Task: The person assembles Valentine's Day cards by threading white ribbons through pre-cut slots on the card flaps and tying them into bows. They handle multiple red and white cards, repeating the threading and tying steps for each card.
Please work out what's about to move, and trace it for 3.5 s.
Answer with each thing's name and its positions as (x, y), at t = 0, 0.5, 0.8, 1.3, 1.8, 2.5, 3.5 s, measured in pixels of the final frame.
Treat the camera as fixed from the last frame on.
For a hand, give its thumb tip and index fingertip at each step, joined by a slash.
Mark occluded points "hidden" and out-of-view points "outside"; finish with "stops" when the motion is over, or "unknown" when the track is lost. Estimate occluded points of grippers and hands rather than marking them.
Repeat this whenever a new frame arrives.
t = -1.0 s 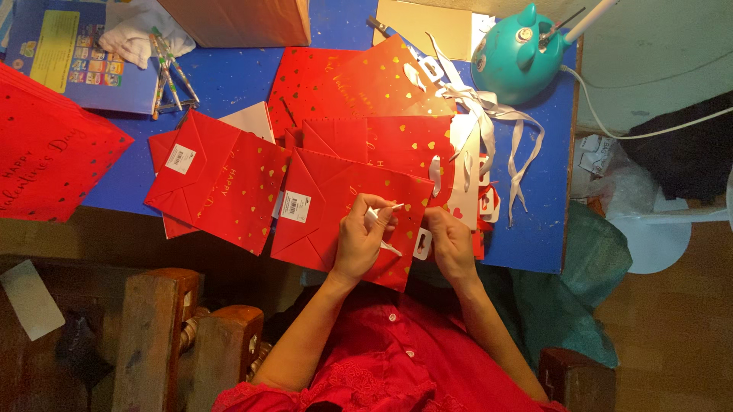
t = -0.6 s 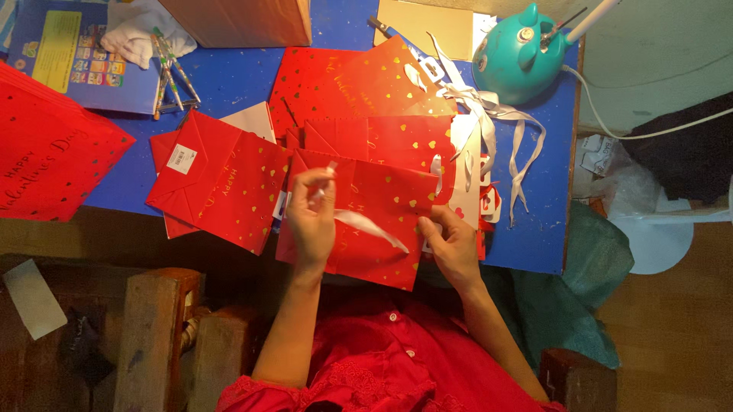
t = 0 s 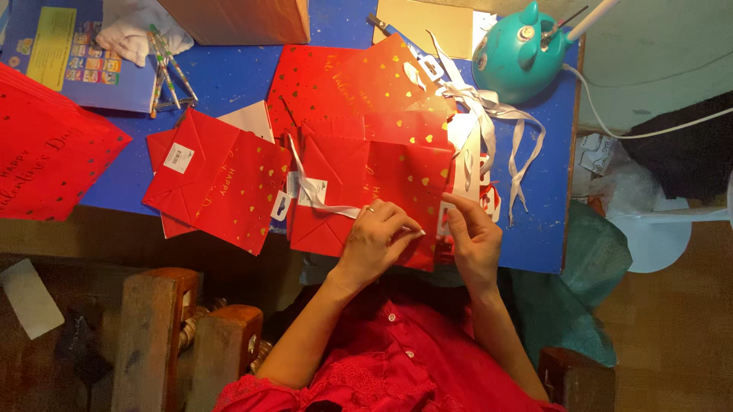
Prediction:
white ribbon: (332, 208) (328, 209) (326, 213) (329, 215) (332, 217) (410, 224) (437, 220)
left hand: (419, 237)/(414, 230) (408, 235)/(401, 227) (423, 244)/(401, 232) (410, 236)/(397, 227) stops
right hand: (453, 211)/(447, 197) (431, 247)/(426, 231) (430, 249)/(420, 230) (414, 238)/(413, 220) (428, 230)/(431, 223) (443, 217)/(444, 212) (445, 214)/(445, 212)

